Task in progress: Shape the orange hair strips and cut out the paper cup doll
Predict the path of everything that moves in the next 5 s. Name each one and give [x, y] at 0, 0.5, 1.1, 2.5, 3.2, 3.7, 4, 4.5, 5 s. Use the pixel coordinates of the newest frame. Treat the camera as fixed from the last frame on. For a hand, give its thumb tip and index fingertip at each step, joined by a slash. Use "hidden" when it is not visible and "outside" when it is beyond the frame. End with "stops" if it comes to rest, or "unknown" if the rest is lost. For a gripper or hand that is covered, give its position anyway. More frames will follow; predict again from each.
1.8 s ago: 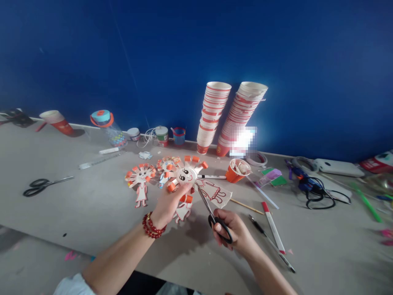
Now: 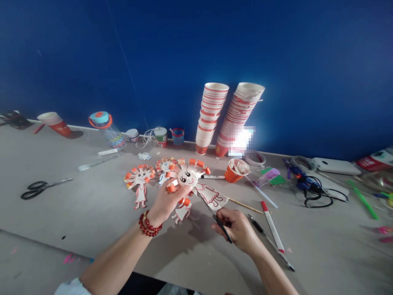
paper cup doll with orange hair and red-outlined dress: [195, 184] [188, 176] [196, 180] [200, 188] [202, 188] [206, 189] [204, 189] [203, 197] [202, 200]
black-handled scissors: [215, 216] [216, 216] [213, 217] [219, 231] stops
left hand: [191, 186]/[192, 184] [185, 180]/[186, 181] [191, 184]/[189, 191] [200, 192]/[198, 199] [200, 194]/[199, 195] [195, 188]/[183, 163] [200, 200]/[203, 198] [204, 205]/[204, 209] [203, 206]/[200, 209]
right hand: [209, 225]/[226, 228] [210, 227]/[224, 228] [222, 230]/[221, 228] [205, 200]/[204, 202] [206, 199]/[205, 203] [212, 198]/[208, 199] [209, 199]/[205, 200] [208, 201]/[207, 204] [209, 198]/[208, 204]

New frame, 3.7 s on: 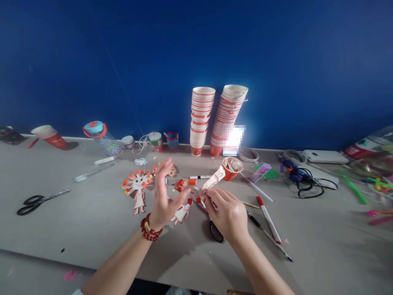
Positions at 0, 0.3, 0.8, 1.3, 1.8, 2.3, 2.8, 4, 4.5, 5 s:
paper cup doll with orange hair and red-outlined dress: [200, 188] [199, 189] [198, 196] [197, 200] [196, 203] [200, 211] [208, 184] [199, 190] [192, 186] [189, 186]
left hand: [189, 188]/[176, 165] [196, 200]/[198, 198] [200, 204]/[200, 207] [199, 205]/[196, 209] [202, 206]/[200, 209] [205, 217]/[204, 218] [182, 181]/[187, 179] [201, 206]/[202, 192] [197, 195]/[197, 189] [196, 196]/[195, 193]
right hand: [208, 197]/[204, 198] [205, 198]/[201, 200] [204, 200]/[202, 203] [204, 197]/[204, 203] [208, 193]/[207, 198] [214, 189]/[208, 189] [222, 186]/[221, 189] [206, 200]/[203, 194] [217, 222]/[221, 222] [225, 224]/[224, 219]

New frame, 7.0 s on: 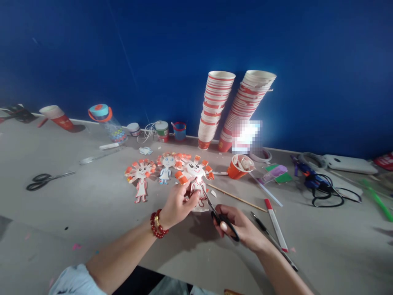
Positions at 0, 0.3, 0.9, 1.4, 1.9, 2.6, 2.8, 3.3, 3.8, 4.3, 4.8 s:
left hand: [198, 192]/[199, 182] [199, 192]/[199, 182] [200, 193]/[200, 182] [199, 193]/[199, 181] [199, 192]/[199, 179] [200, 193]/[199, 180] [199, 193]/[199, 181] [202, 195]/[202, 182] [203, 196]/[202, 184] [203, 196]/[202, 184] [204, 197]/[205, 189]

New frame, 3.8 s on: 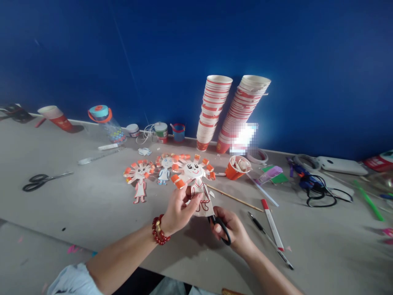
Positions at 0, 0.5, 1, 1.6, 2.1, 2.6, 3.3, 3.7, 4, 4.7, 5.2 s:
black-handled scissors: [214, 217] [214, 217] [215, 217] [217, 219] [218, 220] [218, 221] [221, 222] [221, 218] stops
left hand: [201, 195]/[200, 184] [201, 196]/[200, 184] [203, 196]/[203, 188] [205, 198]/[205, 195] [206, 197]/[205, 198] [206, 198]/[207, 195] [199, 187]/[200, 186] [193, 184]/[192, 177] [195, 187]/[196, 178] [195, 188]/[197, 187] [195, 188]/[197, 184]
right hand: [214, 225]/[218, 226] [212, 224]/[218, 226] [211, 225]/[218, 226] [213, 225]/[218, 225] [211, 225]/[213, 224] [211, 227]/[210, 223] [218, 228]/[212, 225] [221, 227]/[215, 223] [218, 229]/[219, 224] [218, 228]/[215, 224] [218, 228]/[215, 225]

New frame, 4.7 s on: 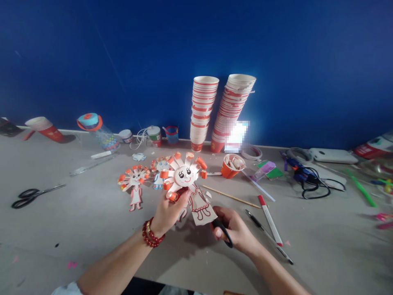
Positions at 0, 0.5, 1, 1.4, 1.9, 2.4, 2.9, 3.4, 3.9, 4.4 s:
left hand: [189, 191]/[191, 190] [190, 191]/[191, 187] [189, 192]/[191, 186] [189, 192]/[191, 187] [190, 192]/[192, 189] [190, 192]/[192, 189] [195, 195]/[196, 187] stops
right hand: [214, 230]/[212, 226] [214, 231]/[212, 227] [214, 230]/[216, 229] [215, 230]/[220, 229] [216, 233]/[222, 229] [215, 231]/[223, 228] [212, 229]/[219, 227] stops

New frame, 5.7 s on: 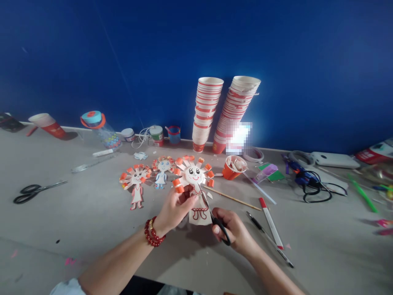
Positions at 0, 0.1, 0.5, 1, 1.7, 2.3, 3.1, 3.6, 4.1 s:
paper cup doll with orange hair and red-outlined dress: [195, 186] [195, 186] [190, 183] [198, 189] [200, 193] [200, 190] [200, 190] [194, 195] [202, 210]
black-handled scissors: [213, 218] [213, 218] [237, 207] [218, 208] [219, 209] [219, 214] [224, 207] [220, 211] [241, 216]
left hand: [198, 195]/[199, 192] [198, 194]/[198, 191] [193, 191]/[192, 187] [204, 199]/[205, 196] [204, 202]/[209, 195] unknown
right hand: [213, 228]/[219, 229] [213, 230]/[218, 229] [223, 217]/[227, 213] [224, 217]/[215, 205] [220, 213]/[215, 205] [212, 212]/[214, 207] [210, 213]/[215, 206] [210, 214]/[212, 209] [230, 220]/[230, 213]

